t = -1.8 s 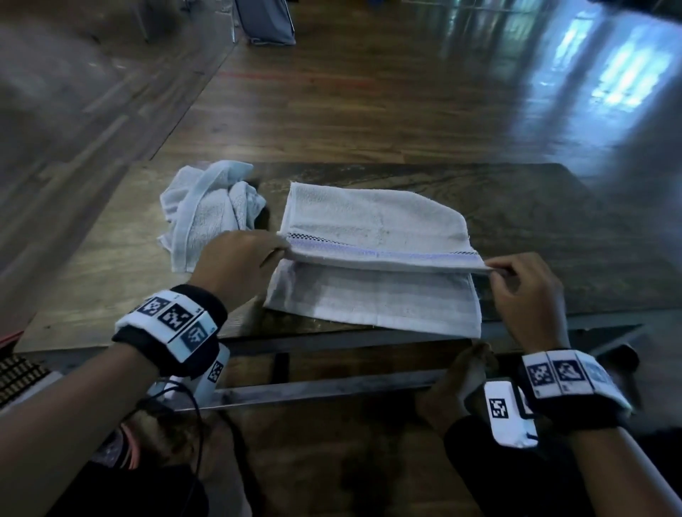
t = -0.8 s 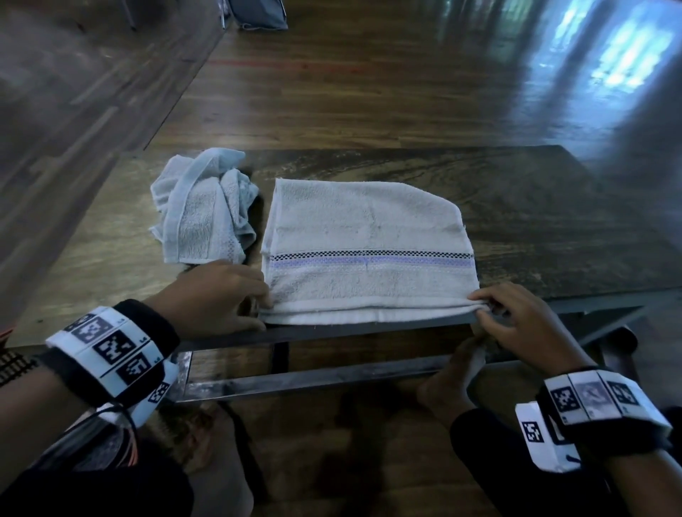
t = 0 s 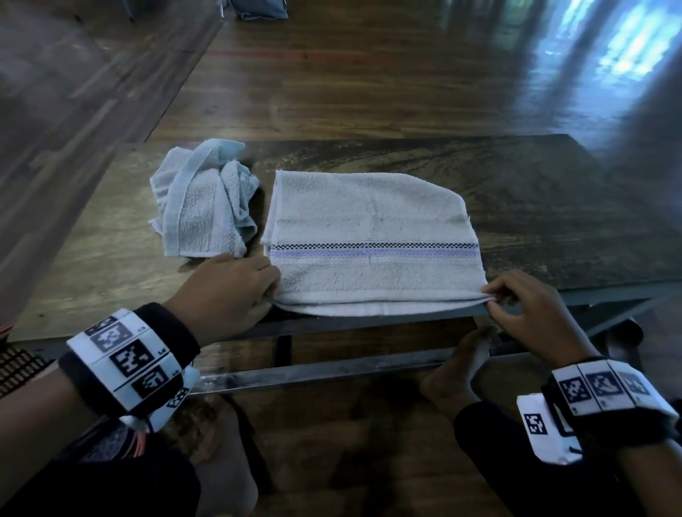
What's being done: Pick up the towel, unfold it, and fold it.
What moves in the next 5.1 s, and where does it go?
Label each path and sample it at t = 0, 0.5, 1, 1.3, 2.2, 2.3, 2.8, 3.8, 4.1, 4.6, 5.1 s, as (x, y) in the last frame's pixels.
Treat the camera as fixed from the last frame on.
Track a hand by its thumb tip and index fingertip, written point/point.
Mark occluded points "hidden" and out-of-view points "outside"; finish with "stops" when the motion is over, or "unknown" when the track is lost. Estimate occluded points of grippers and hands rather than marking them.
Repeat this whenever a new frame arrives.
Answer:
white towel with checkered and purple stripe: (373, 242) (371, 243) (372, 244) (372, 244) (426, 310) (407, 297) (371, 281) (364, 273) (371, 253) (376, 256) (375, 258)
left hand: (268, 305)/(267, 299) (269, 306)/(273, 291) (274, 302)/(289, 288) (268, 344)/(275, 301) (138, 56)/(132, 30) (153, 28)/(146, 6) (256, 272)/(260, 265) (260, 286)/(264, 281) (271, 266)/(276, 264) (267, 293)/(273, 286) (275, 330)/(277, 294)
right hand: (489, 308)/(483, 293) (490, 305)/(482, 289) (487, 306)/(481, 285) (486, 306)/(481, 285) outside outside (501, 276)/(495, 262) (476, 295)/(472, 286) (480, 270)/(476, 259) (493, 291)/(487, 277) (487, 318)/(482, 281)

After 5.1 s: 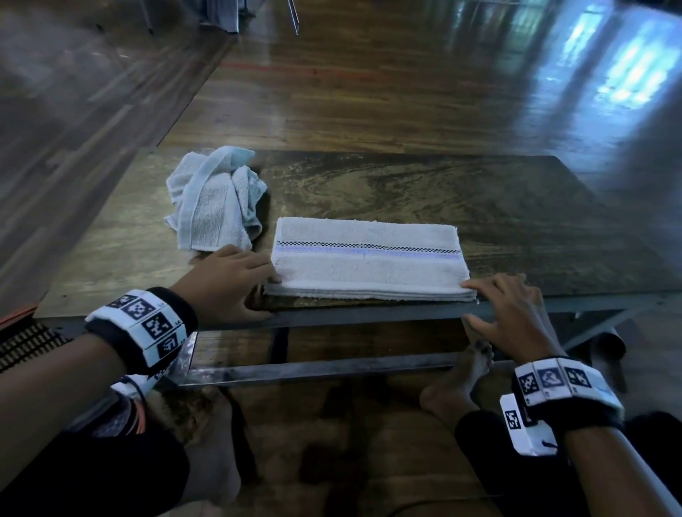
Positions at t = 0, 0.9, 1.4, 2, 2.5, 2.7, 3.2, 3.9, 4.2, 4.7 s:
white towel with checkered and purple stripe: (368, 259) (385, 333) (373, 278) (373, 259) (361, 245) (369, 234) (383, 240) (403, 297) (385, 287) (369, 289)
left hand: (274, 319)/(277, 287) (256, 262)/(267, 266) (330, 238)/(328, 216) (354, 255)/(350, 223) (398, 333)/(410, 289) (386, 319)/(394, 266) (397, 313)/(395, 307) (373, 284)/(365, 285) (339, 251)/(331, 256) (329, 244)/(325, 242)
right hand: (468, 319)/(465, 285) (514, 281)/(497, 282) (419, 246)/(421, 226) (434, 273)/(449, 254) (456, 269)/(456, 261) (450, 273)/(455, 273) (455, 282)/(459, 292) (466, 271)/(461, 259) (417, 230)/(415, 229) (403, 250)/(406, 246)

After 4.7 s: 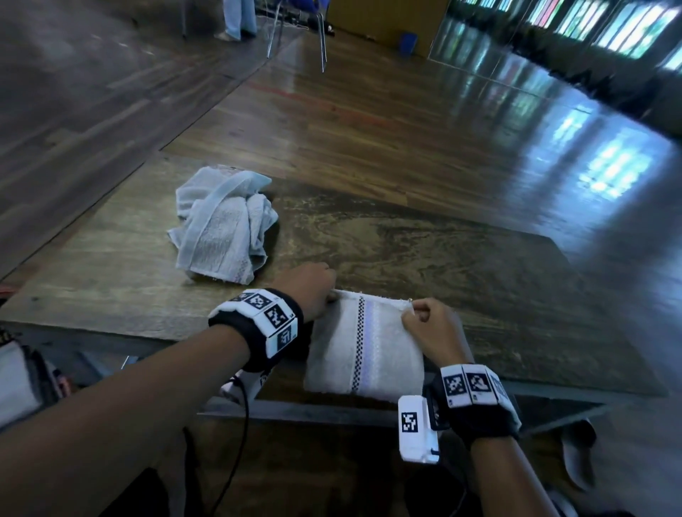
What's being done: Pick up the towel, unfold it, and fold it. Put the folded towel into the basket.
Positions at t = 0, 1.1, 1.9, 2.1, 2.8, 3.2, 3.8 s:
white towel with checkered and purple stripe: (364, 344) (364, 329) (365, 316) (363, 312) (328, 377) outside outside
left hand: (333, 290)/(329, 287) (354, 310)/(354, 279) (336, 293)/(317, 305) (328, 298)/(325, 301) (224, 370)/(231, 352) unknown
right hand: (406, 310)/(408, 306) (383, 319)/(397, 294) (395, 302)/(399, 317) (398, 301)/(408, 294) (431, 413)/(401, 355) (87, 119)/(114, 52) outside

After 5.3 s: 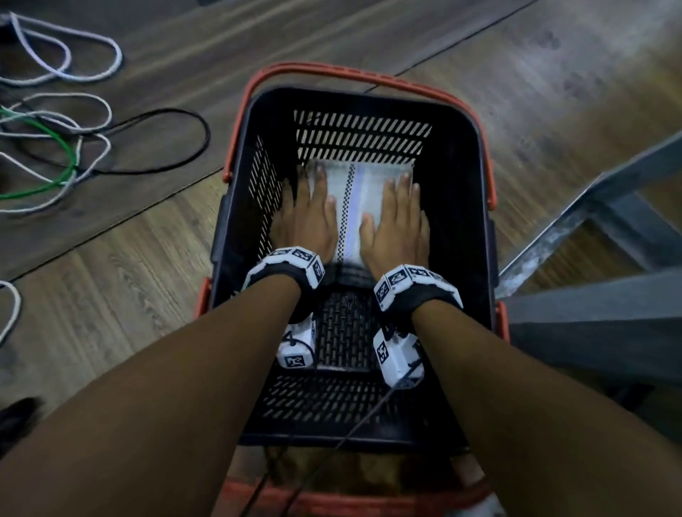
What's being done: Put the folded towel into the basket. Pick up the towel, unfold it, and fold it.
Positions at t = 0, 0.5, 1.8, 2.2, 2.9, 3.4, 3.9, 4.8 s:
white towel with checkered and purple stripe: (354, 211) (433, 274) stops
left hand: (330, 197)/(319, 162) (364, 212)/(290, 215) unknown
right hand: (368, 218)/(393, 180) (419, 330)/(464, 332) unknown

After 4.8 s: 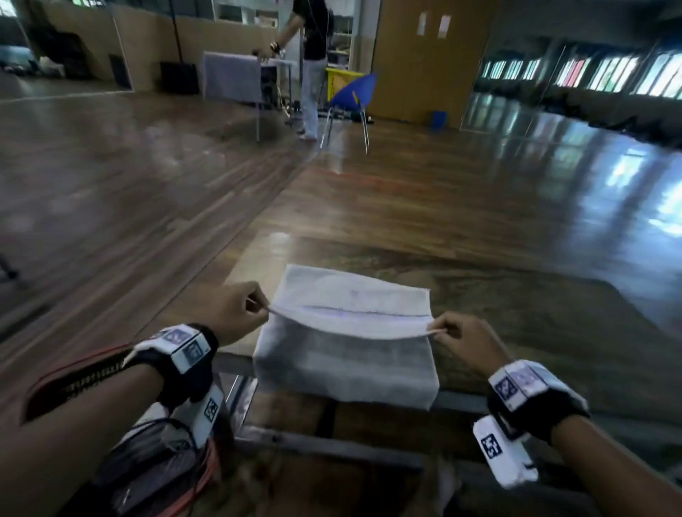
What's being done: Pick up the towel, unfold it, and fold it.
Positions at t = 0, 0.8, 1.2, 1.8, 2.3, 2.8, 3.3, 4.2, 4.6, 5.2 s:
pale towel with checkered and purple stripe: (350, 333) (349, 324) (349, 323) (348, 319) (345, 319) (356, 316) (379, 341) (355, 363) (354, 358) (356, 339)
left hand: (264, 311)/(263, 308) (269, 315)/(273, 312) (266, 351)/(272, 348) (260, 349)/(268, 347) (257, 362)/(257, 353) (272, 329)/(271, 324) (252, 287)/(262, 267) (258, 323)/(267, 314) (269, 354)/(271, 348) (271, 354)/(277, 345)
right hand: (436, 333)/(429, 331) (439, 333)/(435, 328) (435, 376)/(430, 370) (435, 374)/(428, 367) (427, 391)/(426, 371) (463, 360)/(457, 345) (528, 347)/(524, 327) (456, 349)/(451, 340) (435, 383)/(429, 376) (447, 374)/(438, 365)

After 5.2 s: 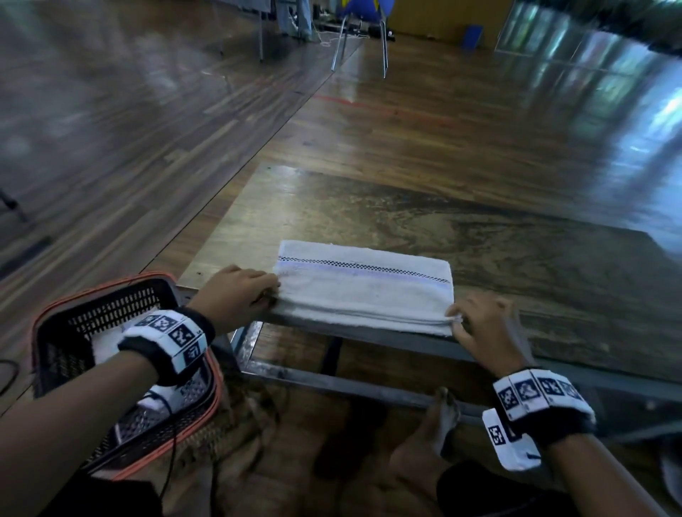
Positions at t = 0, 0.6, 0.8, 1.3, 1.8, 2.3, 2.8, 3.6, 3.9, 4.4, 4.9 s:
pale towel with checkered and purple stripe: (363, 287) (365, 287) (365, 288) (367, 292) (376, 311) (377, 274) (371, 289) (360, 267) (359, 265) (400, 288) (414, 309)
left hand: (272, 299)/(278, 289) (271, 303)/(273, 295) (269, 318)/(274, 300) (267, 290)/(268, 281) (264, 247)/(269, 240) (352, 272)/(351, 249) (355, 289)/(350, 261) (400, 328)/(405, 305) (416, 335)/(419, 315) (430, 349)/(427, 345) (385, 291)/(376, 298)
right hand: (459, 326)/(451, 317) (461, 332)/(452, 320) (454, 341)/(449, 319) (469, 328)/(465, 318) (501, 285)/(489, 286) (424, 284)/(427, 266) (386, 300)/(399, 275) (458, 281)/(459, 276) (449, 284)/(451, 281) (485, 297)/(480, 288) (457, 271)/(450, 267)

